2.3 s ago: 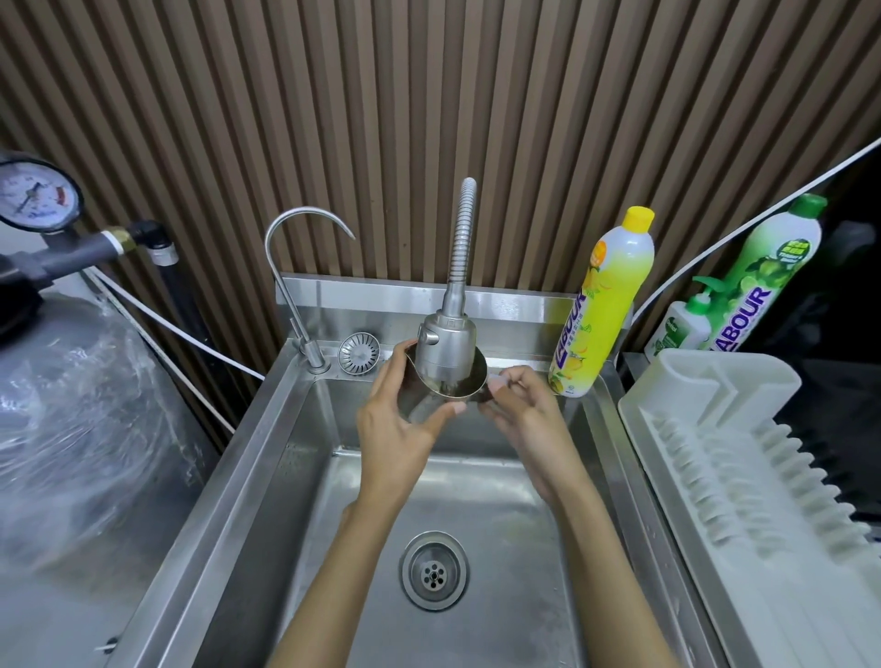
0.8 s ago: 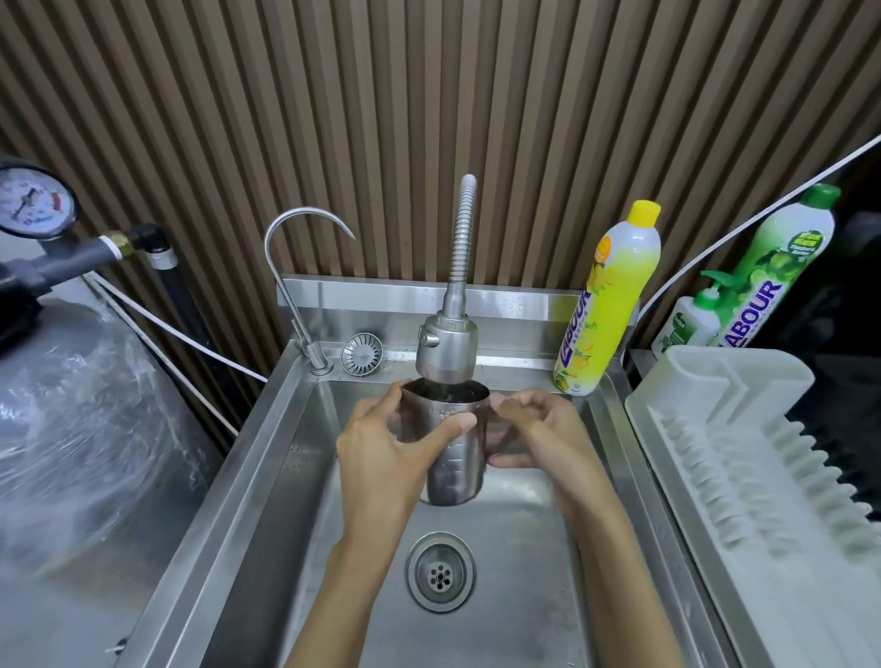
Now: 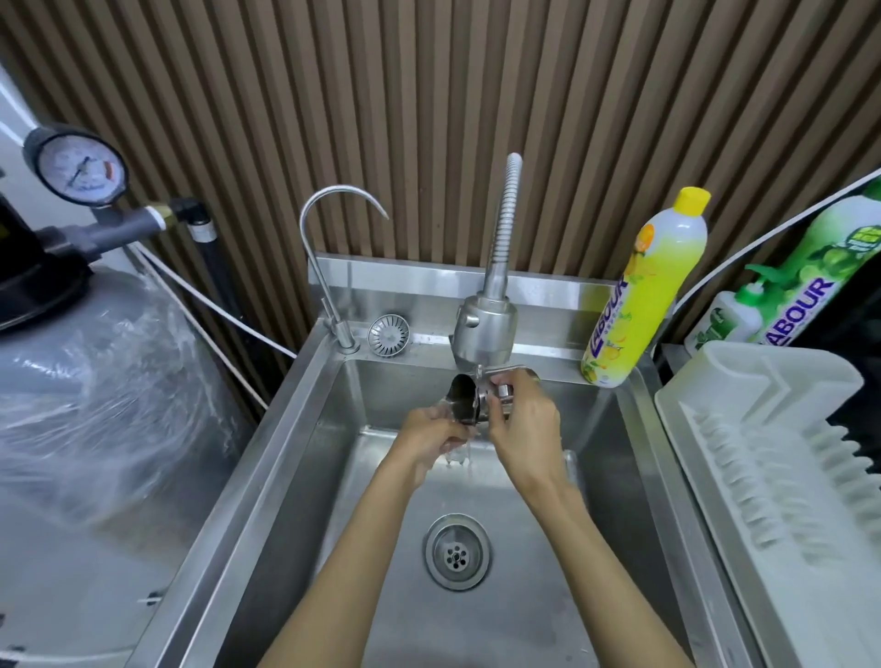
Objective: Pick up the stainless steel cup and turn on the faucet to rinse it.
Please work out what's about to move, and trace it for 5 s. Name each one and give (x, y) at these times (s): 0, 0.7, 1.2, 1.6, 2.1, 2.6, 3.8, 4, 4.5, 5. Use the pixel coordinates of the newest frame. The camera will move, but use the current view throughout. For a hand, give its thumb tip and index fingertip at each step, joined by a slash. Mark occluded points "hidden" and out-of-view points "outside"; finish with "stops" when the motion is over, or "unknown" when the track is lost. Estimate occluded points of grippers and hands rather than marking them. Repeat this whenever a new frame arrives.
stainless steel cup with handle: (482, 398) (526, 341) (477, 393) (465, 387) (503, 426) (464, 387) (462, 399) (486, 415) (482, 362) (489, 429)
left hand: (474, 441)/(475, 417) (475, 442)/(486, 423) (509, 431)/(465, 367) (491, 414)/(432, 328) (522, 437)/(497, 393) (497, 411)/(436, 327) (499, 404)/(429, 330) (517, 409)/(475, 365) (508, 394)/(455, 316) (517, 417)/(442, 366)
right hand: (497, 394)/(495, 381) (513, 393)/(495, 379) (514, 399)/(530, 409) (512, 395)/(526, 407) (532, 385)/(554, 407) (515, 384)/(519, 396) (513, 382)/(508, 398) (529, 371)/(547, 393) (526, 367)/(542, 373) (528, 381)/(544, 398)

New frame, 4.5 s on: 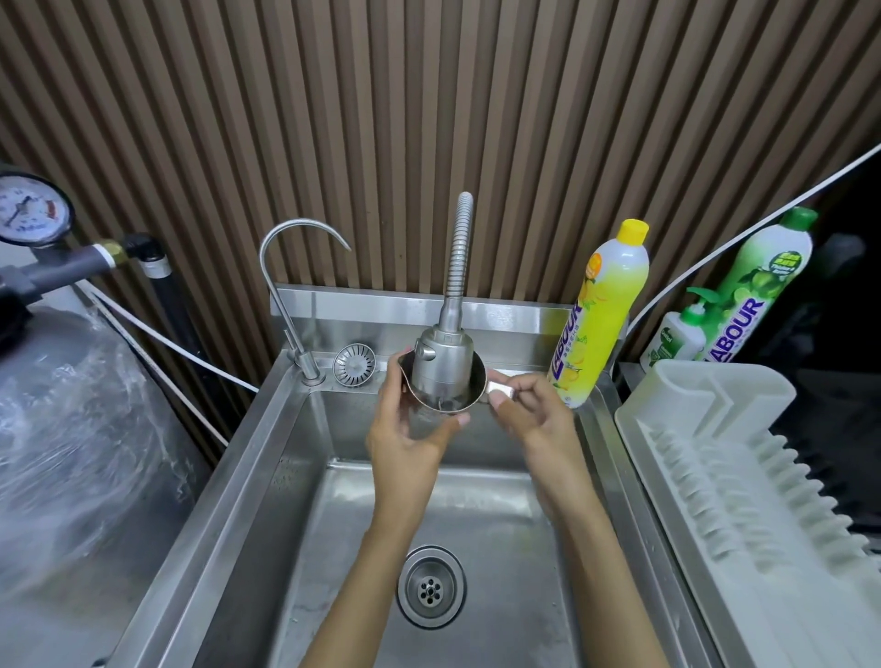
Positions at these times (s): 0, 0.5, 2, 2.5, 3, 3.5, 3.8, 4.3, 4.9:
stainless steel cup with handle: (443, 391) (452, 458) (433, 400) (450, 458) (454, 403) (440, 458) (474, 447) (426, 413) (466, 421)
left hand: (470, 422)/(415, 348) (477, 446)/(404, 396) (465, 421)/(407, 345) (487, 437)/(442, 422) (473, 438)/(425, 362) (466, 443)/(431, 412) (483, 458)/(456, 417) (463, 417)/(398, 355) (484, 453)/(461, 405)
right hand: (486, 395)/(501, 400) (488, 408)/(504, 424) (472, 404)/(489, 410) (490, 418)/(502, 433) (491, 408)/(512, 414) (477, 417)/(493, 432) (490, 414)/(514, 429) (469, 406)/(473, 418) (494, 413)/(513, 416)

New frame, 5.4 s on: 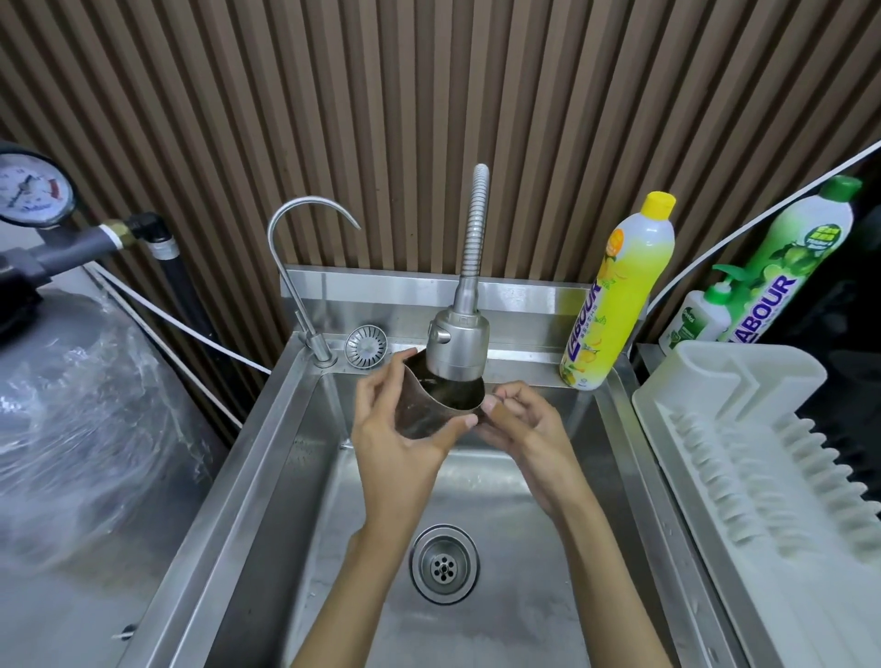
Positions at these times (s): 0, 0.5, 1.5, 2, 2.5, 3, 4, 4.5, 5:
stainless steel cup with handle: (438, 401) (487, 438) (445, 456) (481, 400) (444, 435) (491, 407) (488, 437) (440, 393) (470, 441)
left hand: (482, 418)/(422, 348) (499, 432)/(476, 414) (480, 423)/(424, 431) (505, 429)/(458, 378) (498, 424)/(428, 375) (501, 438)/(475, 393) (487, 442)/(473, 408) (481, 408)/(426, 335) (494, 427)/(464, 399)
right hand: (475, 403)/(491, 407) (504, 388)/(527, 402) (485, 417)/(498, 430) (520, 391)/(537, 398) (489, 410)/(496, 426) (524, 391)/(542, 400) (506, 399)/(532, 413) (483, 392)/(495, 396) (506, 397)/(530, 409)

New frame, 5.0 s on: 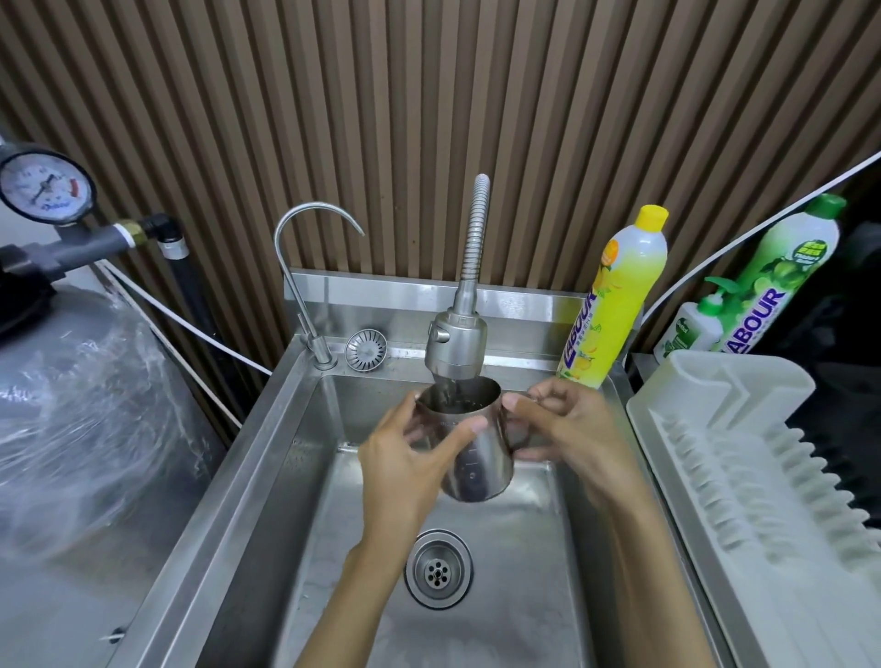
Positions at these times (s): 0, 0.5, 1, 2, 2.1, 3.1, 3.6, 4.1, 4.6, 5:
stainless steel cup with handle: (467, 438) (457, 382) (430, 415) (431, 386) (430, 400) (434, 397) (474, 441) (444, 485) (436, 486) (437, 465)
left hand: (490, 424)/(462, 398) (482, 409)/(441, 346) (484, 395)/(429, 354) (474, 395)/(424, 329) (473, 398)/(436, 340) (476, 393)/(421, 336) (457, 409)/(474, 420) (461, 471)/(449, 485) (437, 440)/(451, 481) (432, 426)/(455, 458)
right hand: (503, 397)/(525, 409) (502, 378)/(519, 383) (480, 392)/(484, 403) (479, 378)/(493, 387) (481, 385)/(492, 395) (477, 376)/(490, 386) (505, 400)/(522, 421) (473, 443)/(476, 452) (435, 426)/(440, 441) (438, 487)/(438, 432)

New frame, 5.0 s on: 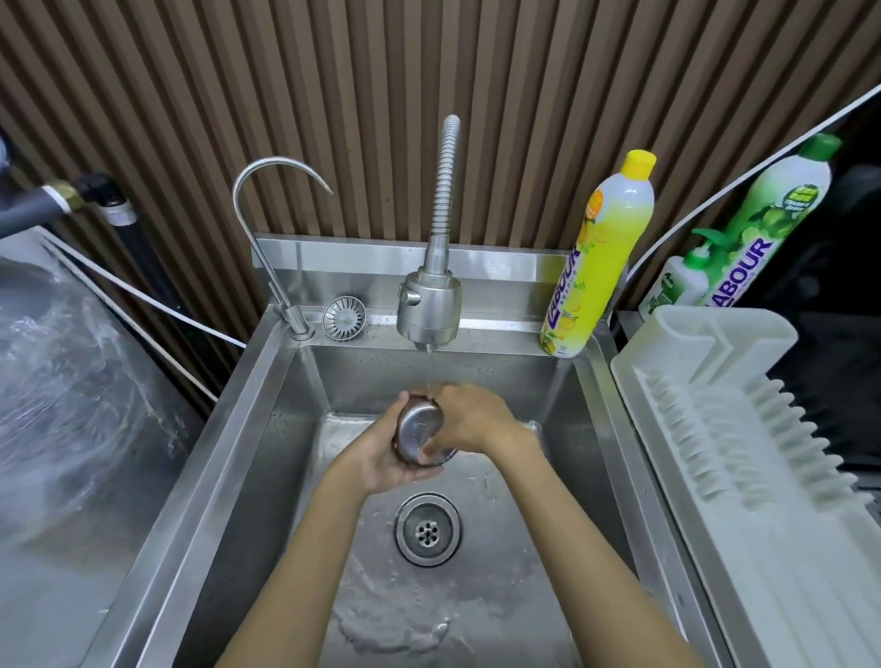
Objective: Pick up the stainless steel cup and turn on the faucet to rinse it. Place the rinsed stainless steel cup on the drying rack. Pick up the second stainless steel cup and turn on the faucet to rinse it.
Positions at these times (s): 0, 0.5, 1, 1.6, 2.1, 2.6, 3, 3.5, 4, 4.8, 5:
stainless steel cup with handle: (421, 431) (478, 370) (697, 359) (803, 423) (776, 433) stops
stainless steel cup with green residue: hidden hidden outside outside outside outside outside outside outside (685, 373) (547, 394)
left hand: (413, 392)/(439, 424) (462, 349)/(463, 338) (711, 381)/(687, 321) (823, 431)/(794, 387) (795, 451)/(755, 410) outside outside outside outside (777, 401)/(712, 341) (578, 418)/(561, 376)
right hand: (421, 453)/(420, 398) (469, 349)/(484, 347) (725, 353)/(767, 324) (846, 408)/(823, 410) (806, 421)/(794, 427) outside outside outside outside (789, 374)/(792, 397) (610, 393)/(611, 399)

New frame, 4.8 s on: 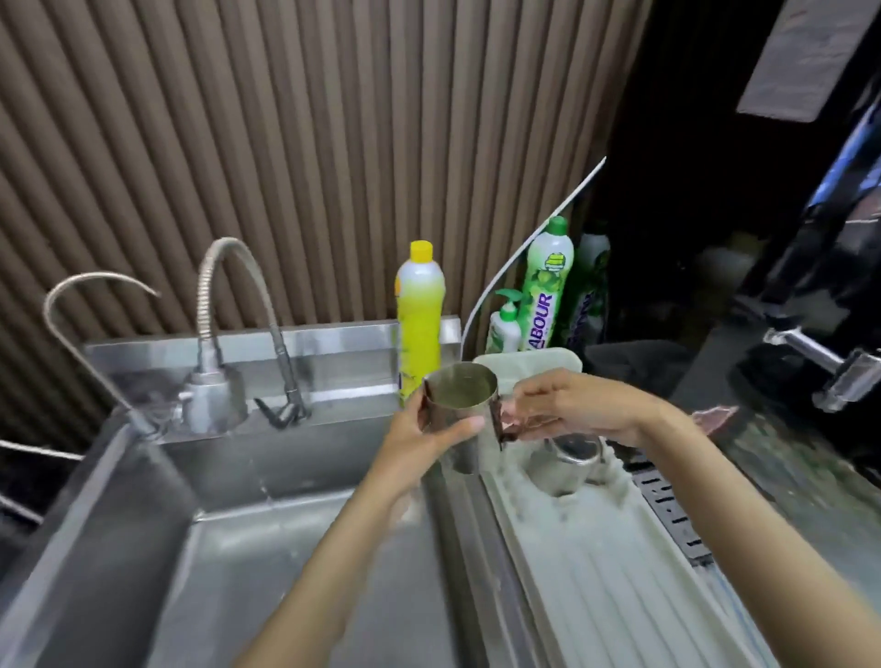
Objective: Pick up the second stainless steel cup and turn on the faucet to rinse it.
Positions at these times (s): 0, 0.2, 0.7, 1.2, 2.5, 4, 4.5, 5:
stainless steel cup with green residue: (464, 416) (367, 455) (250, 463) (270, 479) (271, 459) (248, 484) (255, 480) (238, 460)
left hand: (491, 431)/(464, 389) (375, 474)/(362, 438) (258, 486)/(210, 437) (273, 498)/(252, 453) (257, 491)/(242, 426) (242, 466)/(211, 439) (233, 507)/(230, 436) (234, 464)/(198, 409)
right hand: (503, 408)/(507, 425) (399, 446)/(399, 451) (273, 463)/(271, 474) (268, 452)/(278, 474) (280, 458)/(265, 461) (278, 441)/(275, 455) (263, 490)/(273, 498) (267, 443)/(265, 449)

